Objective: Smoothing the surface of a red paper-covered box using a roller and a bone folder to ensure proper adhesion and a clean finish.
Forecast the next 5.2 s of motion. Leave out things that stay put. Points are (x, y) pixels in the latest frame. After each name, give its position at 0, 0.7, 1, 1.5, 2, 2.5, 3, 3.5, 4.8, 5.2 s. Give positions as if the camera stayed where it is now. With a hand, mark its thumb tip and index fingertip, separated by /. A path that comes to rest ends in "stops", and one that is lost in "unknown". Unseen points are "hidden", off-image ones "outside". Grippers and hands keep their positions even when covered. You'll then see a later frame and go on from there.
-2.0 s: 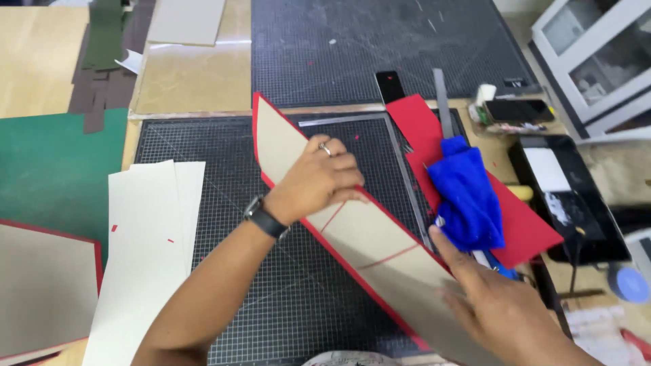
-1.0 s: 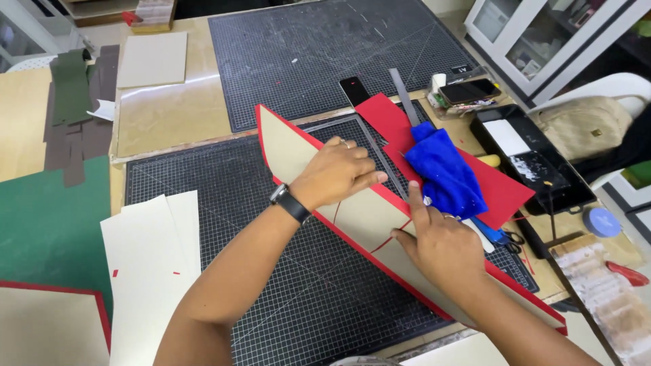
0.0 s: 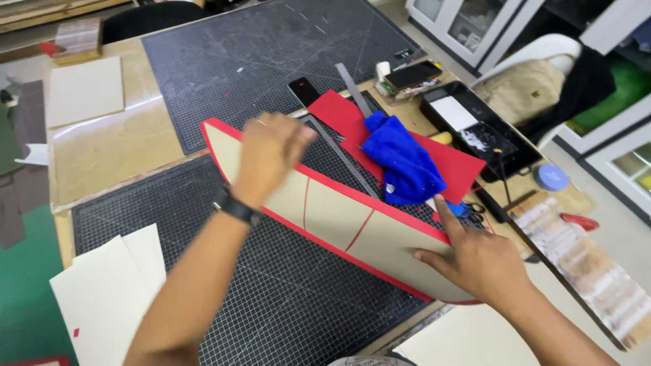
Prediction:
red paper-covered board with grey inner face: (341, 216) (359, 221) (369, 216) (372, 211) (373, 207) (381, 177) (353, 142) (348, 142) (375, 160) (386, 196)
small roller with yellow handle: (389, 79) (389, 79) (389, 79) (389, 79) (389, 79) (389, 79) (382, 75) (390, 68) (458, 72) (462, 148)
long red paper sheet: (427, 158) (427, 158) (422, 150) (404, 160) (392, 167) (409, 157) stops
left hand: (317, 142)/(304, 140) (392, 210)/(370, 205) (391, 202)/(369, 205) (388, 198)/(366, 204) (388, 193)/(370, 199) (402, 161)/(388, 181) (411, 150)/(397, 168) (406, 150)/(393, 169) (405, 150)/(389, 171) (397, 165)/(382, 187)
right hand: (417, 258)/(441, 198) (495, 207)/(502, 195) (449, 183)/(477, 180) (428, 194)/(426, 178) (414, 209)/(413, 186) (405, 85)/(403, 76) (372, 69)/(388, 64) (386, 58)/(387, 57) (485, 35)/(472, 41) (489, 105)/(458, 110)

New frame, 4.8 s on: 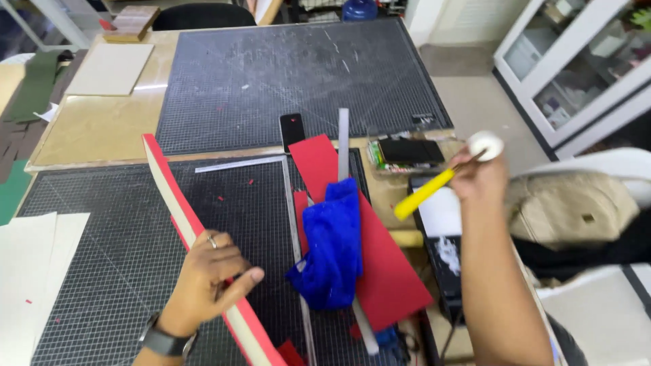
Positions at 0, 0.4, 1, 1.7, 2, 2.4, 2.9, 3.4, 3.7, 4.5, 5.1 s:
red paper-covered board with grey inner face: (216, 269) (212, 318) (186, 339) (181, 344) (185, 339) (188, 336) (186, 332) (202, 331) (201, 324) (187, 310) (185, 324)
small roller with yellow handle: (453, 171) (408, 269) (346, 325) (475, 274) (499, 289) (500, 286) (491, 269) (474, 286) (469, 271) (464, 277) (459, 268)
left hand: (263, 270)/(235, 286) (241, 285)/(225, 301) (211, 307)/(198, 321) (205, 313)/(189, 331) (209, 312)/(185, 336) (209, 308)/(182, 335) (207, 308)/(186, 334) (220, 302)/(185, 331) (223, 301)/(189, 329) (214, 306)/(198, 326) (198, 314)/(181, 336)
right hand: (499, 138)/(479, 140) (457, 233)/(421, 220) (328, 329)/(349, 299) (450, 305)/(469, 315) (481, 343)/(494, 332) (541, 329)/(542, 314) (500, 304)/(513, 302) (483, 306)/(491, 302) (478, 296)/(484, 283) (469, 292)/(471, 283) (470, 269)/(468, 267)

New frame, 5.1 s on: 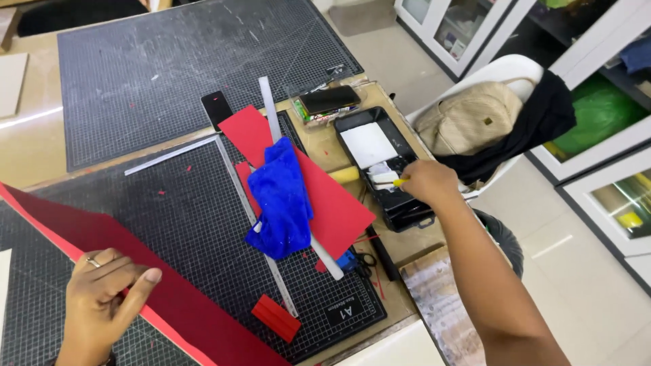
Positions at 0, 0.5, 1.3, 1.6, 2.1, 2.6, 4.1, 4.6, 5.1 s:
red paper-covered board with grey inner face: (148, 280) (151, 282) (151, 280) (148, 287) (146, 283) (142, 289) (138, 288) stops
small roller with yellow handle: (396, 182) (391, 161) (396, 165) (394, 169) (397, 174) (394, 163) (399, 173) (389, 161) (391, 170)
left hand: (157, 267)/(147, 292) (157, 271)/(147, 297) (161, 265)/(147, 296) (157, 269)/(144, 300) (158, 269)/(138, 303) (157, 273)/(148, 299) (154, 277)/(147, 302) (158, 271)/(139, 303) (160, 270)/(152, 294)
right hand: (403, 178)/(403, 179) (396, 169)/(397, 163) (400, 170)/(404, 164) (403, 175)/(404, 169) (402, 176)/(405, 172) (402, 172)/(405, 164) (408, 176)/(409, 171) (397, 169)/(401, 163) (399, 172)/(401, 171)

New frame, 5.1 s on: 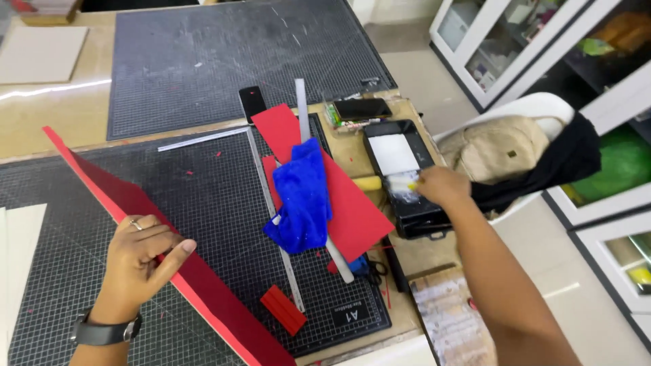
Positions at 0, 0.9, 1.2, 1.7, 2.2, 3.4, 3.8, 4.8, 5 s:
red paper-covered board with grey inner face: (173, 252) (171, 252) (172, 254) (169, 257) (168, 258) (170, 259) (170, 261) (174, 264) (186, 270)
small roller with yellow handle: (412, 185) (420, 189) (412, 174) (413, 181) (433, 208) (426, 208) (424, 201) (413, 182) (380, 236)
left hand: (192, 241)/(180, 263) (188, 244)/(169, 271) (190, 243)/(164, 272) (182, 248)/(169, 273) (179, 251)/(167, 275) (180, 251)/(166, 276) (182, 249)/(166, 275) (195, 237)/(164, 262) (205, 225)/(171, 250)
right hand: (419, 188)/(421, 187) (422, 191)/(426, 186) (418, 189)/(420, 177) (420, 192)/(421, 180) (438, 209)/(438, 202) (431, 205)/(432, 199) (432, 203)/(432, 201) (423, 202)/(425, 184) (409, 285)/(402, 242)

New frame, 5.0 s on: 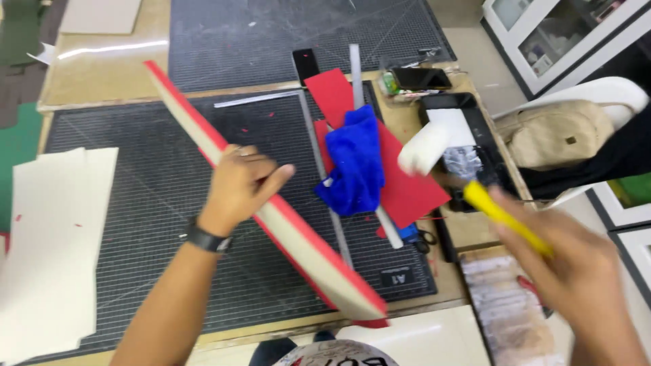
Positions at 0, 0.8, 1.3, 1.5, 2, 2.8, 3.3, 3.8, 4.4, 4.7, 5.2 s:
red paper-covered board with grey inner face: (273, 208) (234, 206) (231, 210) (235, 216) (236, 216) (235, 218) (235, 220) (237, 219) (224, 225) (218, 208) (217, 189)
small roller with yellow handle: (470, 189) (405, 337) (401, 345) (363, 305) (388, 337) (395, 345) (369, 353) (383, 356) (285, 258) (323, 279) (300, 241)
left hand: (292, 168)/(259, 189) (256, 161)/(279, 179) (253, 169)/(271, 191) (253, 171)/(273, 192) (248, 170)/(270, 190) (248, 168)/(268, 192) (247, 169)/(270, 190) (248, 167)/(267, 194) (228, 164)/(267, 172) (206, 126)/(244, 141) (184, 91)/(226, 110)
right hand: (496, 237)/(495, 195) outside/(416, 325) outside/(419, 340) (399, 361)/(379, 310) outside/(407, 348) outside/(424, 354) outside/(389, 361) outside/(401, 357) (318, 297)/(306, 259) (349, 320)/(338, 269) (324, 280)/(310, 233)

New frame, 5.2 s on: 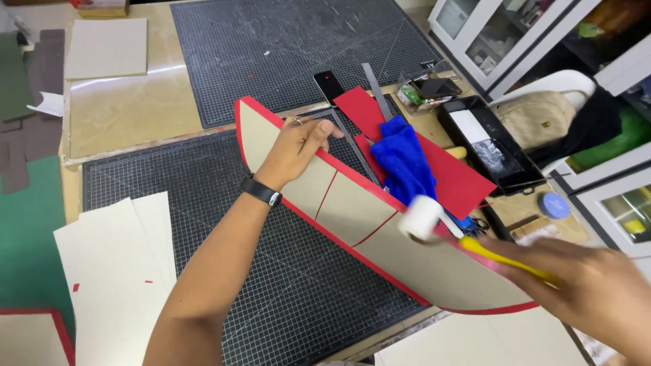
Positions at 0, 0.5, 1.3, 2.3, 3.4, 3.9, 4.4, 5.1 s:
red paper-covered board with grey inner face: (356, 211) (353, 208) (367, 202) (374, 188) (377, 188) (378, 193) (378, 192) (363, 203)
small roller with yellow handle: (464, 242) (453, 238) (500, 155) (503, 152) (513, 169) (509, 160) (505, 147) (489, 237)
left hand: (327, 126)/(344, 138) (328, 124)/(348, 136) (333, 119)/(336, 148) (339, 116)/(337, 144) (343, 117)/(340, 146) (341, 118)/(339, 146) (342, 114)/(350, 132) (335, 121)/(348, 136)
right hand: (506, 270)/(477, 233) (491, 268)/(469, 229) (530, 188)/(522, 156) (510, 156)/(507, 153) (525, 167)/(520, 168) (518, 166)/(514, 163) (537, 173)/(528, 144) (537, 264)/(506, 223)

